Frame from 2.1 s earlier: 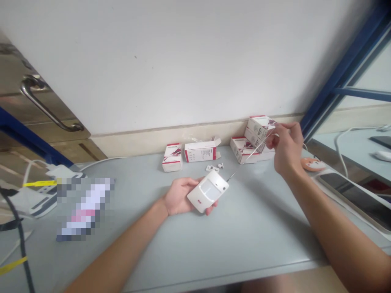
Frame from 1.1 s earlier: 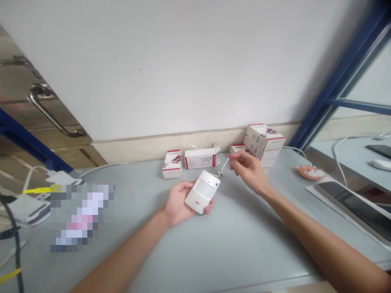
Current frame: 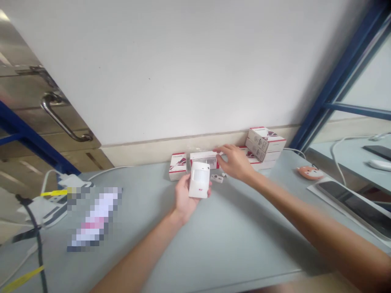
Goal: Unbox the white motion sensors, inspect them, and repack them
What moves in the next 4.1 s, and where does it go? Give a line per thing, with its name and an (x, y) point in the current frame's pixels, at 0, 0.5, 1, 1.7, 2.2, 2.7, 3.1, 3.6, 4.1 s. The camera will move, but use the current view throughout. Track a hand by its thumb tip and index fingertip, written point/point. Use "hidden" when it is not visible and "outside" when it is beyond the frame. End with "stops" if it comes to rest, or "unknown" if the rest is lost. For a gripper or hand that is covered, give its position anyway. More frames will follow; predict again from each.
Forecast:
white motion sensor: (199, 180) (195, 179) (209, 187) (205, 186) (200, 179) (199, 179) (196, 176) (194, 174) (196, 177)
clear plastic bag: hidden hidden (225, 162) (223, 171) (223, 166) (224, 162) (220, 161) (215, 162) (216, 159)
left hand: (194, 174)/(205, 173) (190, 174)/(200, 171) (202, 180)/(214, 181) (200, 179)/(209, 179) (195, 174)/(205, 168) (194, 173)/(204, 169) (191, 171)/(201, 167) (188, 168)/(199, 165) (191, 170)/(200, 168)
right hand: (218, 155)/(213, 152) (195, 144)/(195, 146) (231, 158)/(228, 159) (226, 170)/(220, 171) (221, 172)/(218, 173) (221, 173)/(218, 173) (220, 176)/(216, 175) (219, 177)/(215, 177) (228, 162)/(229, 150)

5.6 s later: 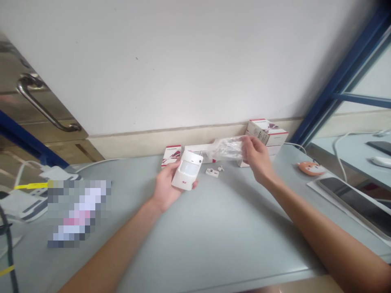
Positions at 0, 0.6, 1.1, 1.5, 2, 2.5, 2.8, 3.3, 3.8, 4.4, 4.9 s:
white motion sensor: (188, 170) (192, 174) (194, 177) (198, 181) (199, 183) (201, 176) (209, 170) (207, 171) (207, 174) stops
clear plastic bag: hidden (223, 158) (223, 157) (226, 158) (225, 162) (210, 152) (211, 152) (206, 151) (206, 158) (209, 172) (207, 176)
left hand: (182, 161)/(192, 155) (186, 164)/(197, 161) (190, 167)/(200, 163) (192, 168)/(197, 155) (196, 171)/(204, 165) (195, 168)/(196, 171) (203, 173)/(203, 168) (203, 177)/(202, 165) (205, 188)/(206, 173) (200, 173)/(202, 164) (207, 183)/(206, 173)

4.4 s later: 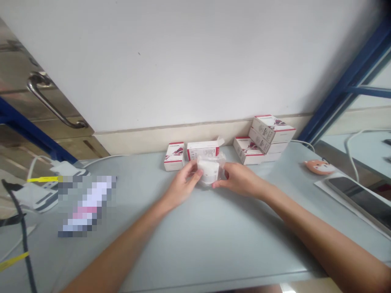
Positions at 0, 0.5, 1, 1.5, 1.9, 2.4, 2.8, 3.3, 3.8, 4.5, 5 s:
white motion sensor: (208, 172) (208, 173) (194, 163) (192, 164) (194, 165) (201, 160) (203, 170) (204, 167) (202, 167) (195, 181) (252, 131)
clear plastic bag: (211, 169) (209, 173) (197, 166) (196, 167) (198, 166) (204, 160) (205, 169) (206, 167) (204, 166) (195, 180) (252, 129)
left hand: (202, 171)/(204, 161) (209, 180)/(208, 170) (192, 158)/(196, 157) (188, 157)/(191, 153) (194, 162)/(195, 156) (204, 175)/(189, 148) (205, 178)/(200, 164) (187, 163)/(205, 159) (202, 164)/(202, 174) (194, 153)/(200, 163) (214, 151)/(212, 136)
right hand: (211, 187)/(215, 176) (211, 190)/(209, 174) (211, 178)/(214, 180) (213, 174)/(212, 177) (207, 170)/(208, 161) (223, 159)/(225, 155) (222, 164)/(224, 160) (221, 161)/(225, 157) (219, 159)/(223, 157) (201, 205)/(193, 167) (240, 141)/(246, 123)

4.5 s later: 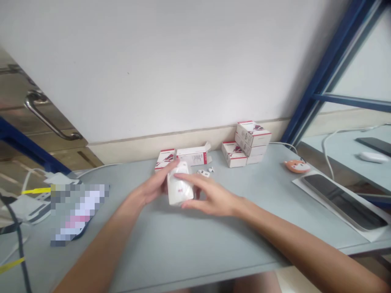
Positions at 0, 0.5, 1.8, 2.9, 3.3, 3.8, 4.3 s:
white motion sensor: (180, 185) (231, 137) (188, 163) (186, 183) (184, 176) (190, 177) (189, 176)
clear plastic bag: (180, 184) (231, 135) (189, 161) (186, 182) (185, 175) (191, 177) (189, 176)
red and white sensor box: (192, 156) (195, 153) (189, 191) (188, 190) (186, 179) (191, 178) (191, 178)
white mounting bracket plate: (203, 173) (203, 173) hidden hidden hidden hidden (203, 152)
left hand: (179, 159)/(187, 168) (201, 156)/(199, 142) (191, 192)/(182, 170) (190, 195)/(177, 168) (185, 187)/(166, 165) (189, 191)/(171, 175) (189, 188)/(172, 172)
right hand: (184, 206)/(177, 172) (222, 146)/(226, 130) (197, 176)/(198, 143) (199, 182)/(190, 181) (207, 170)/(204, 166) (210, 169)/(205, 166) (212, 158)/(206, 153)

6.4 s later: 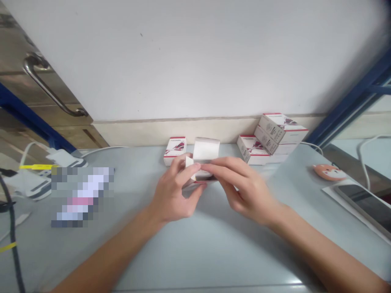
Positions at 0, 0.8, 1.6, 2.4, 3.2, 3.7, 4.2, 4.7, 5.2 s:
red and white sensor box: (203, 169) (200, 167) (199, 176) (202, 183) (202, 177) (203, 163) (185, 152) (183, 152) (189, 147)
small white bracket joint: hidden (244, 140) (194, 164) hidden hidden hidden hidden hidden hidden
left hand: (199, 183)/(199, 168) (201, 178)/(197, 167) (202, 178)/(186, 163) (205, 185)/(205, 166) (197, 175)/(191, 160) (179, 164)/(177, 149) (175, 165)/(176, 149) (173, 165)/(174, 150) (199, 179)/(208, 171)
right hand: (226, 177)/(203, 169) (240, 151)/(247, 133) (219, 171)/(212, 150) (216, 169)/(224, 133) (208, 186)/(205, 160) (211, 176)/(208, 158) (190, 165)/(184, 151) (195, 168)/(187, 154) (242, 156)/(243, 145)

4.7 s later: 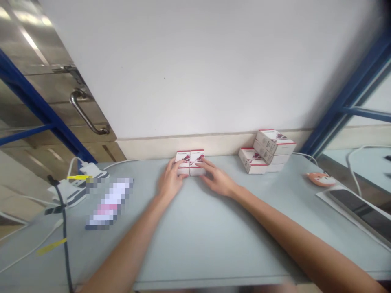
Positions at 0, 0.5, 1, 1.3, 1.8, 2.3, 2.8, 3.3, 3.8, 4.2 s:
red and white sensor box: (252, 160) (249, 157) (236, 161) (229, 171) (224, 169) (228, 175) (223, 174) (232, 181) (221, 171) (225, 174)
left hand: (184, 174)/(186, 161) (209, 184)/(217, 178) (203, 176)/(206, 172) (219, 173)/(207, 157) (218, 183)/(211, 161) (220, 189)/(216, 165) (218, 187)/(213, 162) (220, 197)/(236, 195) (216, 187)/(218, 184) (220, 192)/(232, 187)
right hand: (205, 176)/(197, 164) (245, 165)/(245, 156) (235, 163)/(236, 158) (233, 164)/(220, 165) (224, 178)/(225, 169) (235, 164)/(235, 175) (229, 175)/(227, 169) (232, 162)/(227, 164) (237, 170)/(234, 171) (223, 175)/(221, 177)

